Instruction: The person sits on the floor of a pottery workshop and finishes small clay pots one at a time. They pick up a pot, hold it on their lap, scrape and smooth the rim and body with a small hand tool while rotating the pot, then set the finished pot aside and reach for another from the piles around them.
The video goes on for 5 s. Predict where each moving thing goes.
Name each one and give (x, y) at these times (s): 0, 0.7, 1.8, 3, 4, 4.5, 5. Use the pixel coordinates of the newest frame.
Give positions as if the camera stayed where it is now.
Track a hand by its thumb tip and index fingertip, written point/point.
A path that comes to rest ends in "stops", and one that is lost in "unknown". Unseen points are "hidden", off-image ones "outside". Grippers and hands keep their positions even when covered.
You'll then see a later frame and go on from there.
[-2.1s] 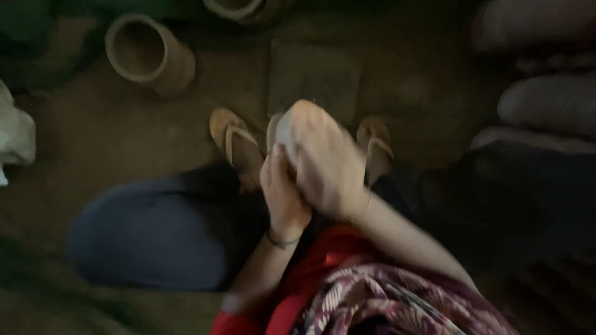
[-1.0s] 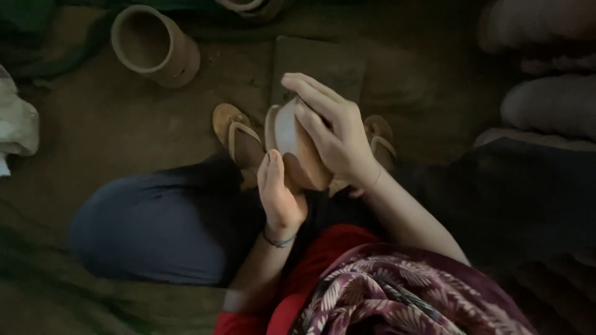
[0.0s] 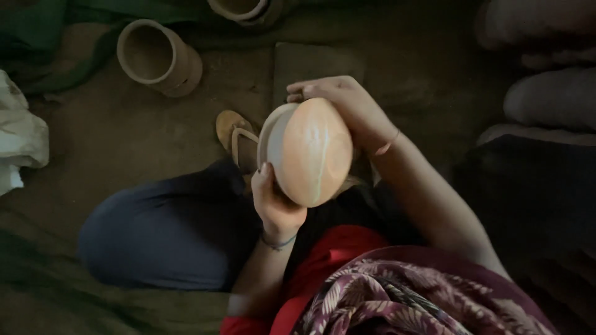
small clay pot: (306, 152) (314, 149) (320, 153) (323, 157) (310, 153) (308, 151) (316, 154)
ring-shaped scraping tool: hidden (353, 189) (346, 229) (368, 191) (343, 155) (337, 182) (347, 194)
left hand: (278, 177)/(266, 149) (264, 151)/(291, 129) (271, 147)/(305, 132) (277, 151)/(301, 138) (289, 173)/(298, 170) (267, 171)/(282, 147) (273, 160)/(301, 140)
right hand: (314, 84)/(299, 83) (329, 207)/(340, 154) (328, 256)/(328, 196) (354, 223)/(372, 148) (323, 160)/(337, 123) (316, 169)/(332, 131) (323, 188)/(340, 154)

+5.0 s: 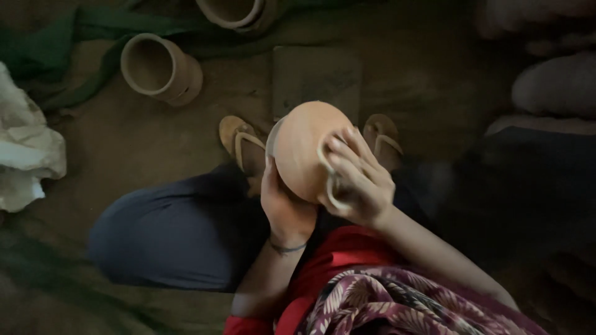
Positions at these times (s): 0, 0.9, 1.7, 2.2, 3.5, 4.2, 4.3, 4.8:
small clay pot: (310, 151) (320, 161) (318, 161) (319, 159) (319, 157) (317, 148) (315, 148) (321, 151)
ring-shaped scraping tool: (341, 189) (378, 135) (340, 189) (343, 177) (342, 163) (337, 188) (335, 186) (361, 176)
left hand: (267, 160)/(294, 137) (297, 174)/(285, 153) (299, 169)/(292, 150) (300, 167)/(290, 143) (280, 151)/(297, 136) (270, 144)/(299, 127) (274, 149)/(296, 130) (270, 149)/(298, 130)
right hand: (317, 184)/(330, 149) (382, 146)/(369, 103) (316, 209)/(318, 161) (320, 194)/(321, 150) (314, 180)/(319, 136) (316, 201)/(335, 157) (314, 197)/(334, 154) (351, 204)/(353, 142)

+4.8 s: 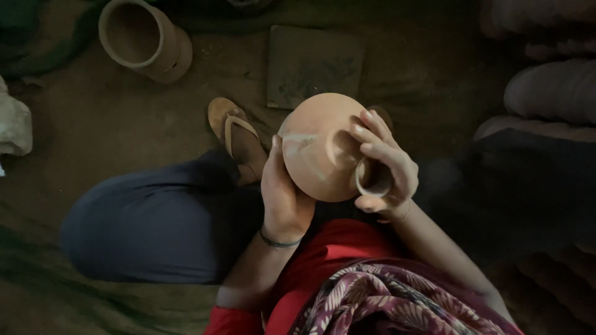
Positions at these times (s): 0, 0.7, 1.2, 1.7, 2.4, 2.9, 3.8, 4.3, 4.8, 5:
small clay pot: (325, 147) (301, 144) (291, 134) (344, 173) (317, 142) (338, 148) (313, 134) (319, 152) (324, 159) (319, 160)
ring-shaped scraping tool: (372, 177) (344, 157) (318, 168) (319, 179) (321, 194) (323, 196) (326, 199) (340, 116) (340, 168) (326, 190)
left hand: (272, 142)/(302, 124) (283, 173)/(291, 159) (248, 153)/(280, 119) (343, 205)/(333, 210) (282, 146)/(303, 133) (315, 157)/(331, 150) (277, 145)/(297, 124) (300, 166)/(315, 149) (274, 149)/(323, 137) (269, 148)/(321, 139)
right hand: (360, 205)/(367, 141) (346, 174)/(350, 126) (298, 177)/(303, 131) (350, 108)/(324, 119) (305, 207)/(312, 169) (376, 95)/(357, 80) (320, 177)/(328, 151) (328, 134)/(327, 94) (319, 158)/(314, 133) (318, 186)/(317, 152)

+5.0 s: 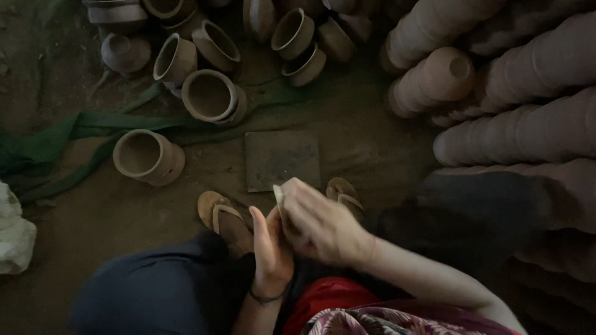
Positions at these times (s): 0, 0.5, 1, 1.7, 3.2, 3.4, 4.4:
small clay pot: (294, 212) (294, 213) (295, 215) (294, 219) (296, 207) (305, 211) (316, 218)
ring-shaped scraping tool: (298, 233) (295, 232) (298, 231) (296, 236) (315, 227) (336, 229) (315, 255)
left hand: (251, 208)/(294, 195) (250, 207)/(290, 196) (270, 212)/(293, 202) (271, 212)/(291, 205) (328, 247)/(314, 200) (301, 226)/(307, 192) (288, 226)/(321, 217)
right hand: (291, 231)/(286, 202) (288, 223)/(283, 198) (291, 222)/(287, 198) (288, 232)/(285, 208) (303, 245)/(300, 206) (314, 256)/(318, 215) (318, 231)/(311, 217)

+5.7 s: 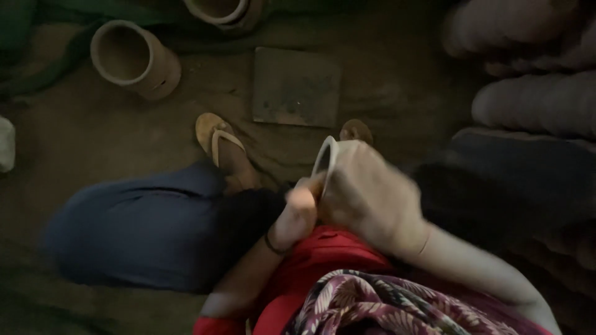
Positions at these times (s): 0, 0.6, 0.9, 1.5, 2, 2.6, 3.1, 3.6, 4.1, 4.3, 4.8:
small clay pot: (340, 177) (360, 193) (335, 195) (355, 201) (323, 188) (334, 192) (338, 192) (332, 182) (324, 178) (325, 185) (333, 179)
ring-shaped scraping tool: hidden hidden hidden hidden (321, 222) (344, 159) (351, 149) (353, 156) (330, 198) (334, 161) (348, 146)
left hand: (298, 198)/(348, 176) (357, 232)/(359, 222) (295, 169)/(340, 174) (359, 227)/(358, 218) (282, 156)/(324, 156) (338, 190)/(354, 184) (342, 213)/(343, 211) (328, 181)/(332, 192) (294, 159)/(334, 153) (311, 174)/(338, 169) (323, 171)/(328, 189)
right hand: (334, 198)/(337, 159) (366, 139)/(351, 145) (334, 215)/(323, 193) (351, 144)/(339, 151) (313, 218)/(309, 193) (334, 162)/(328, 149) (340, 157)/(334, 138) (338, 170)/(330, 148) (323, 200)/(317, 169) (329, 170)/(326, 139) (337, 156)/(333, 131)

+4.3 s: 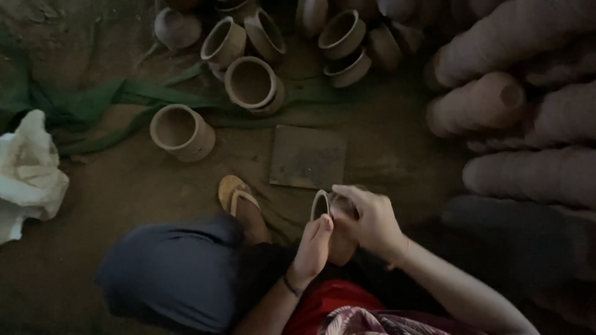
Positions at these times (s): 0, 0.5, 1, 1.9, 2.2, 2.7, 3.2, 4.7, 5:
small clay pot: (335, 228) (342, 226) (350, 234) (316, 177) (327, 179) (330, 170) (333, 171) (325, 158) (322, 162)
ring-shaped scraping tool: (345, 207) (358, 194) (361, 196) (350, 168) (343, 154) (340, 143) (365, 166) (366, 169) (354, 155)
left hand: (324, 216)/(347, 215) (333, 217)/(336, 235) (350, 260)/(352, 250) (334, 186)/(331, 187) (340, 194)/(339, 195) (341, 185)/(338, 187) (343, 196)/(339, 178) (332, 182)/(336, 171) (348, 172)/(336, 154)
right hand: (340, 214)/(339, 187) (347, 202)/(345, 180) (357, 203)/(347, 194) (362, 154)/(355, 146) (341, 150)/(331, 147) (333, 152)/(324, 143) (379, 165)/(366, 160) (363, 157)/(360, 149) (364, 146)/(355, 139)

